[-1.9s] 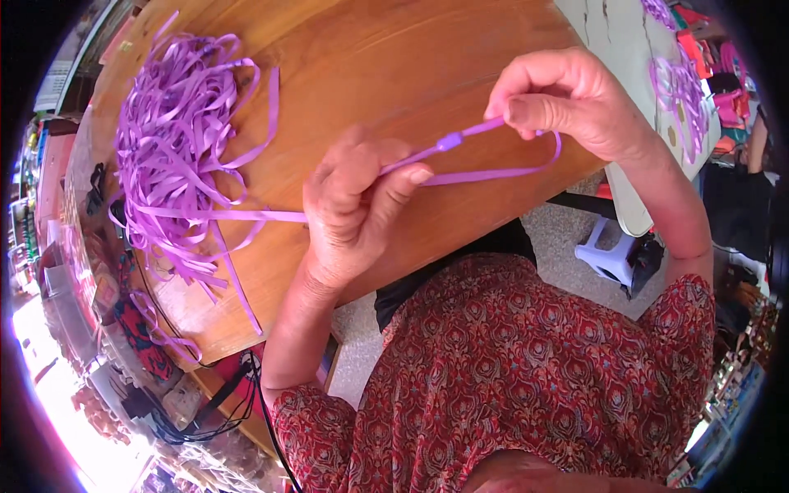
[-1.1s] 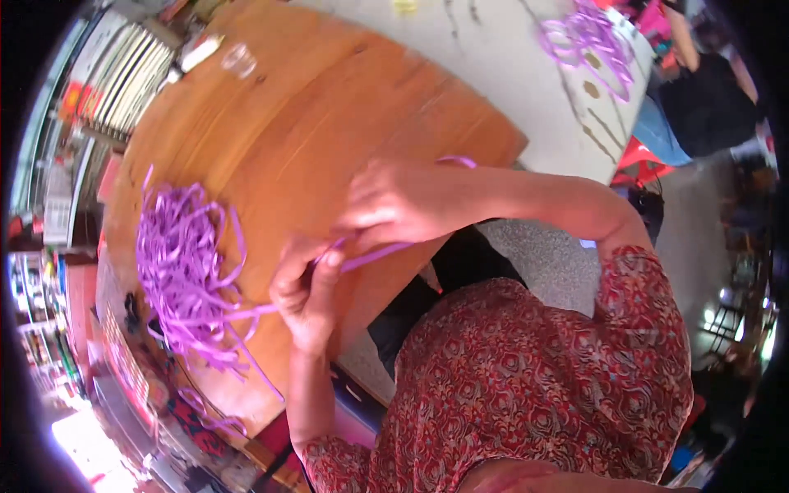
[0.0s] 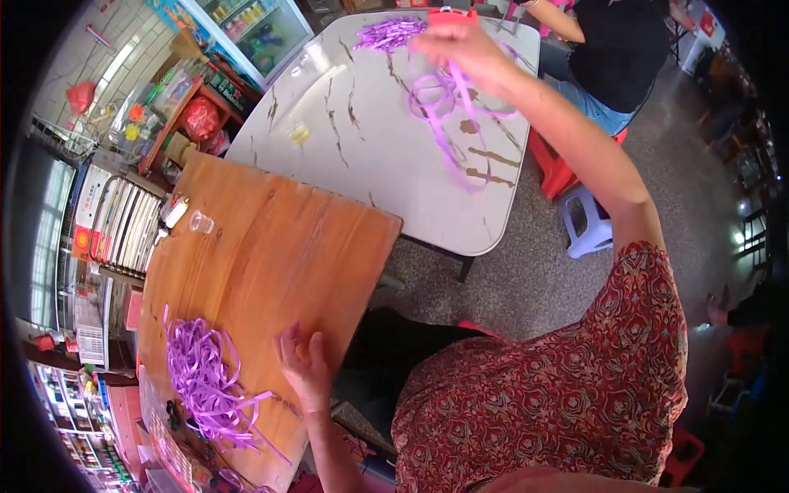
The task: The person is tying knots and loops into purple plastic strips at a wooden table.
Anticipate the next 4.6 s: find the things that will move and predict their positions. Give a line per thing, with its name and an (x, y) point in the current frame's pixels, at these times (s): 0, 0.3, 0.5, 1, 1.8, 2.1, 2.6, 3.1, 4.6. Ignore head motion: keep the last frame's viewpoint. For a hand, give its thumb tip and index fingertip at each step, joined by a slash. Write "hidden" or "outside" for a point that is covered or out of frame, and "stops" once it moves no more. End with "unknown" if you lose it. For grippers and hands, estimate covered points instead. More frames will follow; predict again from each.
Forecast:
purple ribbon strip with bead: hidden hidden hidden hidden hidden (212, 284) (230, 315) (236, 323) (231, 321)
left hand: (317, 337)/(300, 325) (317, 337)/(301, 329) (317, 334)/(306, 327) (289, 338)/(283, 342) (203, 322)/(200, 327) (230, 290)/(221, 293) (208, 328)/(209, 325) (228, 333)/(218, 334) (286, 294)/(284, 291)
right hand: (414, 44)/(416, 50) (446, 30)/(440, 21) (435, 70)/(431, 60) (365, 230)/(358, 226) (336, 279)/(328, 275) (274, 300)/(261, 291) (267, 283)/(264, 287) (279, 280)/(271, 282) (295, 258)/(279, 252)

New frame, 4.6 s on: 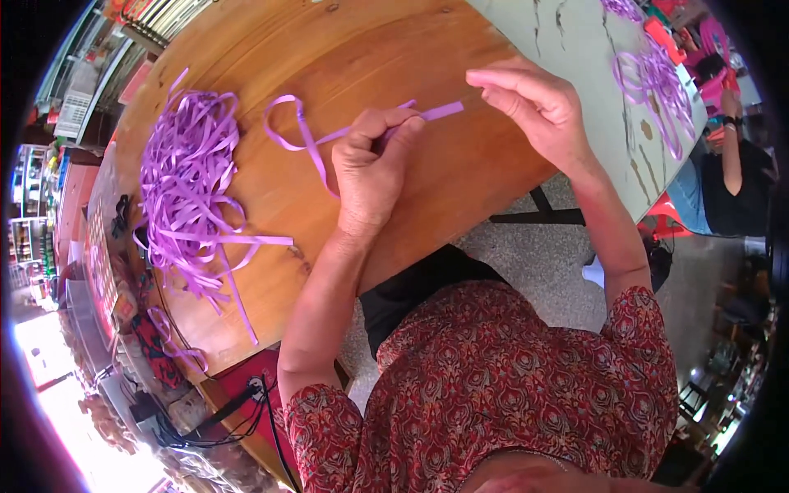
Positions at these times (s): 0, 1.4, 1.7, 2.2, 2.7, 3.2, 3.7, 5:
purple ribbon strip with bead: (300, 113) (301, 118) (302, 116) (304, 116) (305, 122) (308, 119) (311, 122) (318, 115)
left hand: (416, 124)/(415, 119) (417, 119)/(414, 112) (408, 118)/(408, 118) (417, 123)/(416, 122) (411, 123)/(405, 116) (406, 116)/(398, 109) (396, 115)/(391, 102) (421, 132)/(413, 110)
right hand: (486, 96)/(473, 73) (431, 116)/(413, 100) (429, 117)/(418, 96) (440, 119)/(416, 107) (426, 100)/(420, 79) (421, 107)/(418, 97) (411, 101)/(405, 102) (436, 108)/(430, 103)

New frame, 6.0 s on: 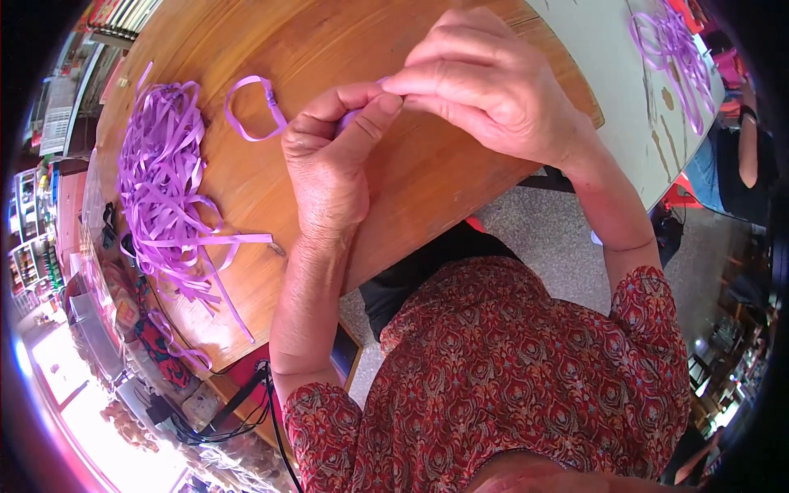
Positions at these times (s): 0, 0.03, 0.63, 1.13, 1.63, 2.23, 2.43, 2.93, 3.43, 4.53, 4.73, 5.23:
purple ribbon strip with bead: (270, 96) (270, 96) (269, 99) (268, 104) (273, 100) (274, 102) (276, 101) (267, 101) (215, 91) (448, 86) (430, 103) (340, 49)
left hand: (387, 102)/(381, 89) (386, 102)/(381, 90) (369, 100)/(364, 92) (374, 103)/(369, 94) (381, 103)/(376, 93) (382, 108)/(377, 98) (383, 106)/(378, 96) (408, 103)/(407, 96) (244, 107)/(274, 73) (227, 86)/(177, 89) (398, 81)/(380, 46) (275, 76)/(278, 83)
right hand: (417, 74)/(399, 72) (419, 81)/(404, 80) (439, 80)/(427, 42) (422, 64)/(419, 66) (446, 83)/(445, 80) (429, 88)/(422, 81) (432, 84)/(433, 76) (454, 71)/(434, 61) (344, 178)/(282, 118) (500, 54)/(479, 46) (458, 70)/(433, 59) (507, 26)/(488, 17)

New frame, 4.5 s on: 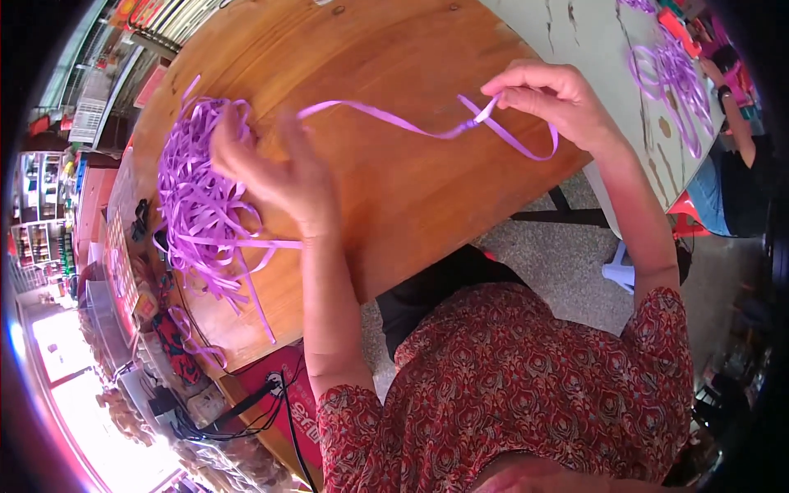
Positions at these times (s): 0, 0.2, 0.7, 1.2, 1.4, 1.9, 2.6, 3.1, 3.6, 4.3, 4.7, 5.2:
purple ribbon strip with bead: (466, 126) (451, 140) (381, 91) (294, 131) stops
left hand: (288, 110)/(246, 104) (427, 121)/(414, 92) (325, 107)/(327, 113) (431, 123)/(423, 91) (427, 127)/(427, 123) (408, 119)/(403, 115) (405, 121)/(403, 118) (419, 127)/(416, 127) (422, 124)/(419, 120) (411, 123)/(409, 112) (404, 121)/(402, 117) (408, 128)/(410, 122)
right hand: (508, 99)/(491, 93) (473, 113)/(454, 104) (514, 75)/(499, 67) (455, 117)/(443, 97) (462, 110)/(454, 92) (473, 107)/(456, 78) (462, 118)/(454, 106) (469, 112)/(455, 107) (458, 136)/(445, 137) (433, 116)/(408, 102) (425, 120)/(412, 103) (434, 129)/(419, 113)

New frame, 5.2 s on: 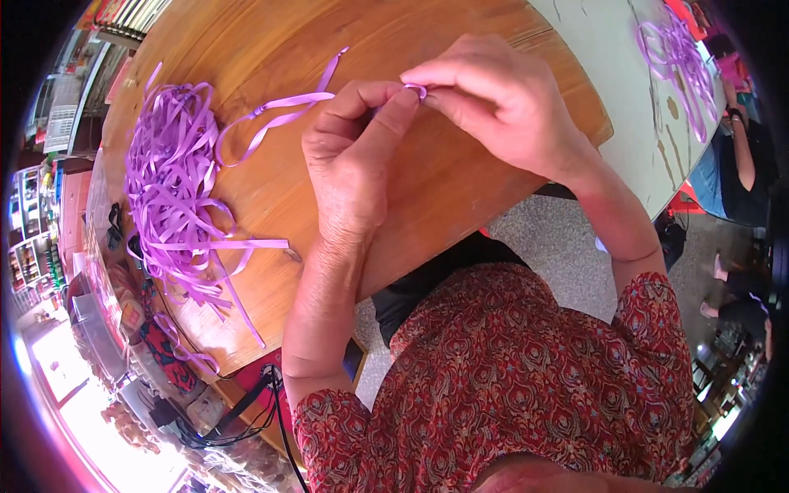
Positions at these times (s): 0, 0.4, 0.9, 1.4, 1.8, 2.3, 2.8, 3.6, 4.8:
purple ribbon strip with bead: (259, 110) (260, 108) (263, 110) (262, 107) (262, 108) (265, 106) (265, 108) (268, 105) (303, 89)
left hand: (402, 98)/(404, 91) (390, 96)/(392, 91) (386, 94)/(390, 91) (385, 87)/(381, 82) (382, 88)/(381, 82) (381, 94)/(381, 78) (374, 90)/(379, 76) (389, 100)/(384, 79) (382, 111)/(375, 93)
right hand: (434, 99)/(416, 80) (429, 107)/(403, 86) (434, 102)/(411, 85) (411, 89)/(413, 72) (406, 75)/(401, 76) (411, 72)/(397, 72) (411, 88)/(400, 70) (420, 85)/(419, 74) (413, 123)/(390, 89)

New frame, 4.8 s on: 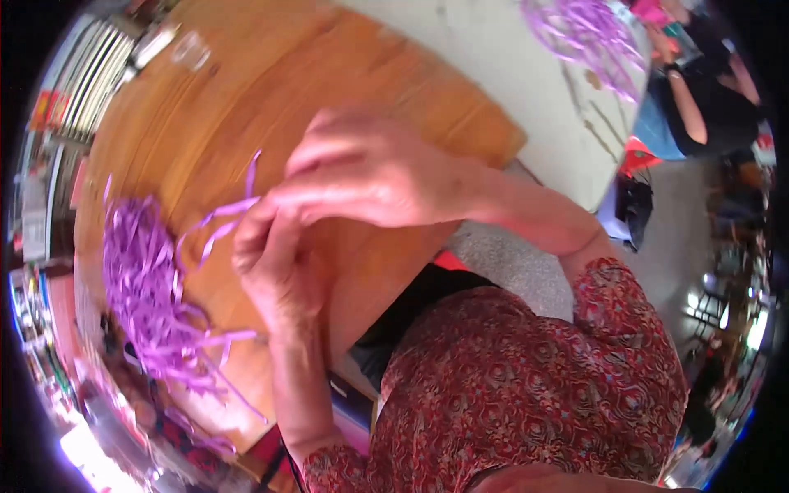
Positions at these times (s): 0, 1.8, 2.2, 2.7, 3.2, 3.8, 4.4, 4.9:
purple ribbon strip with bead: (219, 212) (291, 230) (195, 223) (205, 209) (213, 205) (258, 215) (267, 204) (241, 207)
left hand: (293, 205)/(282, 191) (246, 207)/(240, 205) (192, 231)/(185, 227) (190, 227)/(182, 214) (214, 217)/(207, 202) (218, 293)/(213, 288) (163, 378)/(160, 371) (149, 369)/(145, 358)
right hand: (315, 215)/(282, 198) (384, 125)/(376, 114) (404, 58)/(385, 50) (414, 61)/(400, 51) (248, 205)/(209, 188) (352, 128)/(322, 122) (556, 7)/outside outside

